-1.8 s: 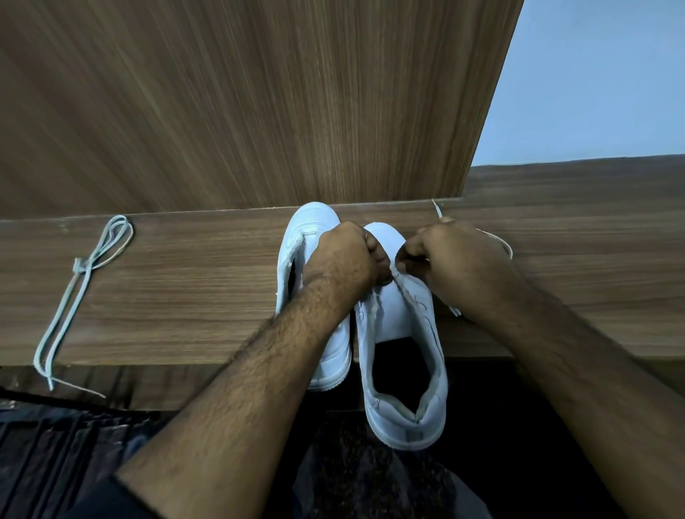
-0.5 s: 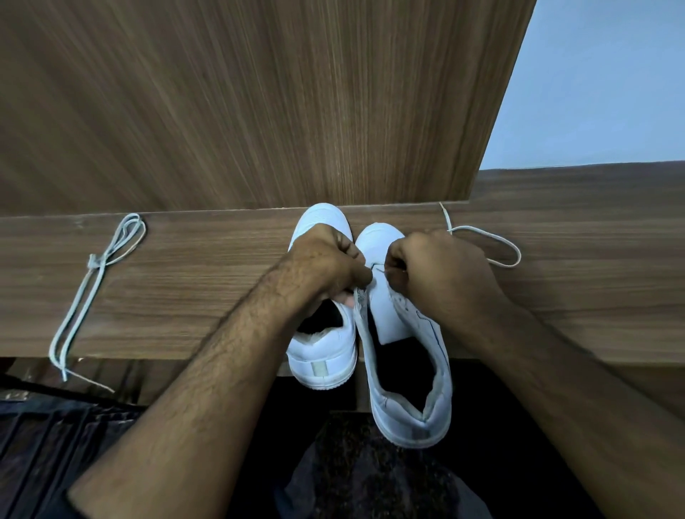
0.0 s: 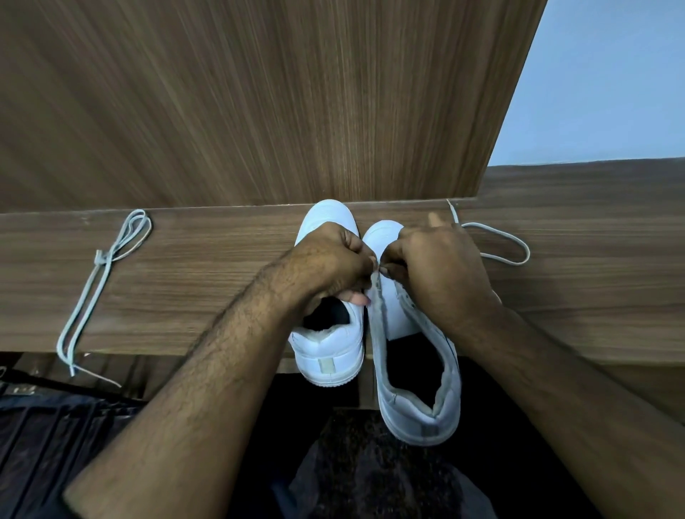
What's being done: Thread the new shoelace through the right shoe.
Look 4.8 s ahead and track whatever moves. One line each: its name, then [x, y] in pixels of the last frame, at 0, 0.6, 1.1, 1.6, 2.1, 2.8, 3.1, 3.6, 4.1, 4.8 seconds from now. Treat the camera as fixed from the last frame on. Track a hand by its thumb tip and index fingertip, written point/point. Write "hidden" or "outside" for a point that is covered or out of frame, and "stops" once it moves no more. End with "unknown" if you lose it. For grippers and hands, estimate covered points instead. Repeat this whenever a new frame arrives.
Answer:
white sneaker (right foot): [409, 330] [407, 329] [406, 328] [405, 303] stops
white shoelace: [484, 227] [438, 242] [428, 260] [446, 236] [452, 234] [471, 218] [471, 203] [458, 208] [442, 207] [410, 212]
left hand: [367, 271]/[373, 270] [299, 200]/[307, 189] [338, 179]/[357, 193] [339, 103]/[364, 128] [369, 168]/[379, 200] [448, 178]/[459, 198] [411, 174]/[417, 200] [426, 169]/[424, 196] [420, 174]/[421, 194] [338, 176]/[336, 193]
right hand: [383, 262]/[390, 267] [397, 270]/[414, 261] [393, 270]/[417, 272] [412, 223]/[427, 241] [441, 238]/[454, 254] [462, 172]/[456, 204] [492, 167]/[491, 199] [460, 168]/[460, 177] [449, 177]/[449, 178] [462, 191]/[463, 196]

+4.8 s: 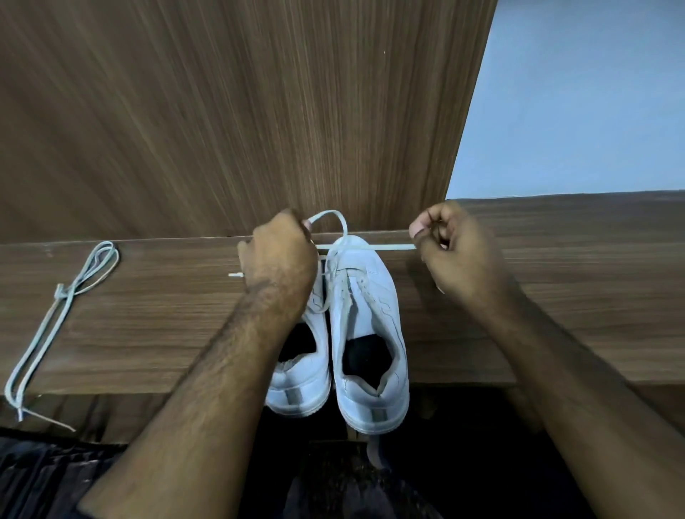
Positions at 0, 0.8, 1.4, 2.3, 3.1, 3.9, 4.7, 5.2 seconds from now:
white shoelace: [369, 246] [381, 238] [381, 234] [390, 262] [383, 276] [377, 274] [397, 242] [410, 206]
left hand: [302, 213]/[301, 228] [369, 215]/[370, 234] [359, 228]/[358, 245] [347, 236]/[349, 248] [353, 227]/[364, 249] [334, 197]/[349, 192] [359, 229]/[354, 246] [371, 242]/[367, 256]
right hand: [415, 227]/[416, 232] [382, 225]/[381, 233] [428, 187]/[416, 176] [421, 235]/[425, 247] [363, 243]/[361, 240] [365, 241]/[359, 235] [426, 179]/[406, 187] [427, 166]/[415, 185]

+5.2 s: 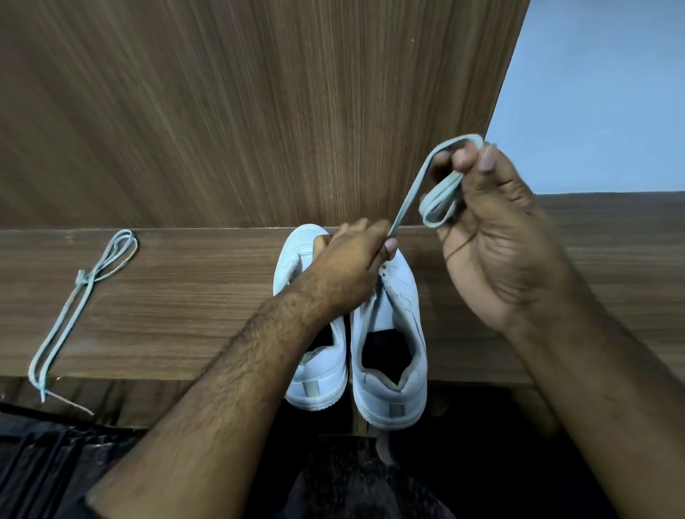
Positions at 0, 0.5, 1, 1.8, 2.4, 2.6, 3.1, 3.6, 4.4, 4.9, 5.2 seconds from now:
white shoelace: [439, 198] [414, 253] [436, 198] [410, 246] [407, 208] [396, 259] [431, 203] [421, 214] [436, 270] [432, 274] [429, 261]
left hand: [393, 236]/[389, 250] [391, 252]/[380, 267] [397, 266]/[384, 259] [378, 267]/[386, 256] [387, 239]/[380, 255] [392, 248]/[385, 259] [402, 281]/[391, 256] [391, 275]/[376, 264] [408, 272]/[391, 270] [397, 265]/[395, 258] [399, 261]/[399, 256]
right hand: [461, 156]/[452, 175] [414, 225]/[412, 237] [464, 161]/[444, 185] [407, 236]/[407, 242] [406, 211]/[398, 204] [387, 252]/[402, 265] [445, 188]/[429, 210] [431, 201]/[413, 223] [446, 271]/[465, 280] [415, 243]/[414, 248] [397, 254]/[400, 257]

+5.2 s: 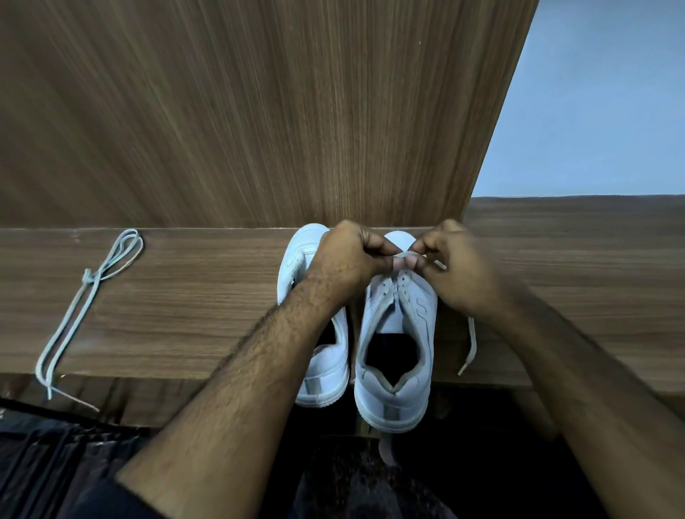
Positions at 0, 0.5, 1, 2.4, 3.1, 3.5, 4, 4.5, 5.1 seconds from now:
white shoelace: [433, 263] [438, 270] [444, 285] [385, 249] [396, 255] [390, 268] [407, 272] [410, 275] [402, 269]
left hand: [404, 263]/[403, 258] [378, 239]/[374, 252] [425, 245]/[426, 246] [347, 215]/[345, 239] [387, 247]/[386, 256] [376, 249]/[378, 262] [382, 269]/[391, 277] [404, 272]/[408, 278] [398, 262]/[394, 258]
right hand: [402, 256]/[405, 259] [425, 221]/[431, 242] [416, 218]/[423, 254] [414, 238]/[415, 248] [402, 240]/[394, 242] [400, 314]/[406, 287] [418, 279]/[412, 281] [414, 262]/[409, 276] [423, 274]/[423, 284]

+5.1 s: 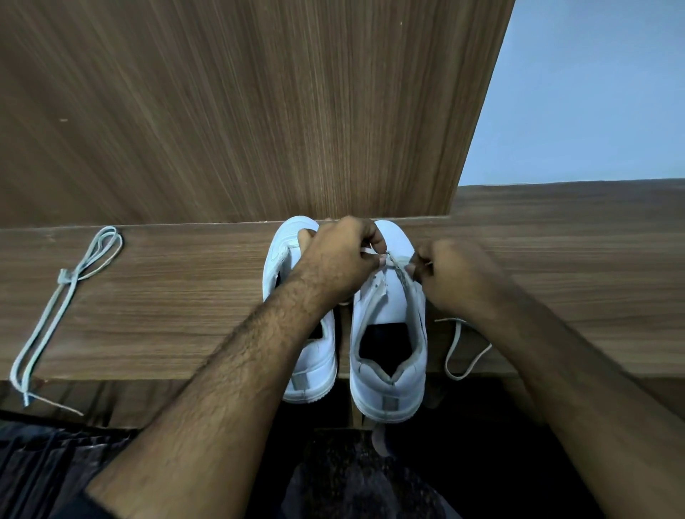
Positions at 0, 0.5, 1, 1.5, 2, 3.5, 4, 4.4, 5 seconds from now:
white shoelace: [391, 260] [399, 261] [432, 255] [437, 272] [452, 326] [459, 227] [428, 274] [407, 260] [427, 274]
left hand: [386, 252]/[381, 249] [377, 249]/[382, 238] [373, 249]/[391, 240] [387, 254]/[393, 255] [395, 273]/[391, 267] [451, 249]/[427, 216] [370, 216]/[384, 230] [372, 224]/[371, 228] [389, 276]/[368, 260]
right hand: [412, 264]/[412, 274] [410, 272]/[411, 276] [410, 253]/[417, 258] [416, 228]/[407, 249] [402, 277]/[431, 308] [508, 143]/[503, 145] [444, 247]/[462, 253] [415, 220]/[415, 241] [405, 239]/[414, 248]

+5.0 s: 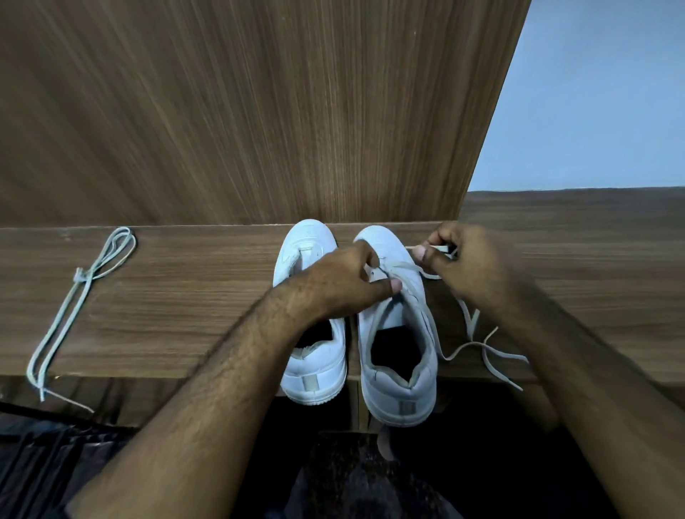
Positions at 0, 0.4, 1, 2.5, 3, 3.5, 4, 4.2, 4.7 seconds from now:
white shoelace: [437, 278] [441, 313] [411, 270] [419, 273] [414, 272] [404, 267] [389, 257] [387, 266] [372, 274]
left hand: [399, 280]/[378, 264] [401, 307]/[387, 265] [367, 298]/[364, 290] [356, 210]/[355, 224] [371, 282]/[354, 294] [368, 277]/[350, 270] [361, 207]/[356, 230] [373, 266]/[358, 267] [353, 230]/[358, 248]
right hand: [415, 244]/[424, 253] [404, 253]/[399, 250] [389, 263]/[390, 268] [420, 198]/[424, 244] [403, 216]/[399, 233] [395, 223]/[392, 238] [389, 235]/[389, 230] [389, 262]/[378, 254] [389, 267]/[410, 275]

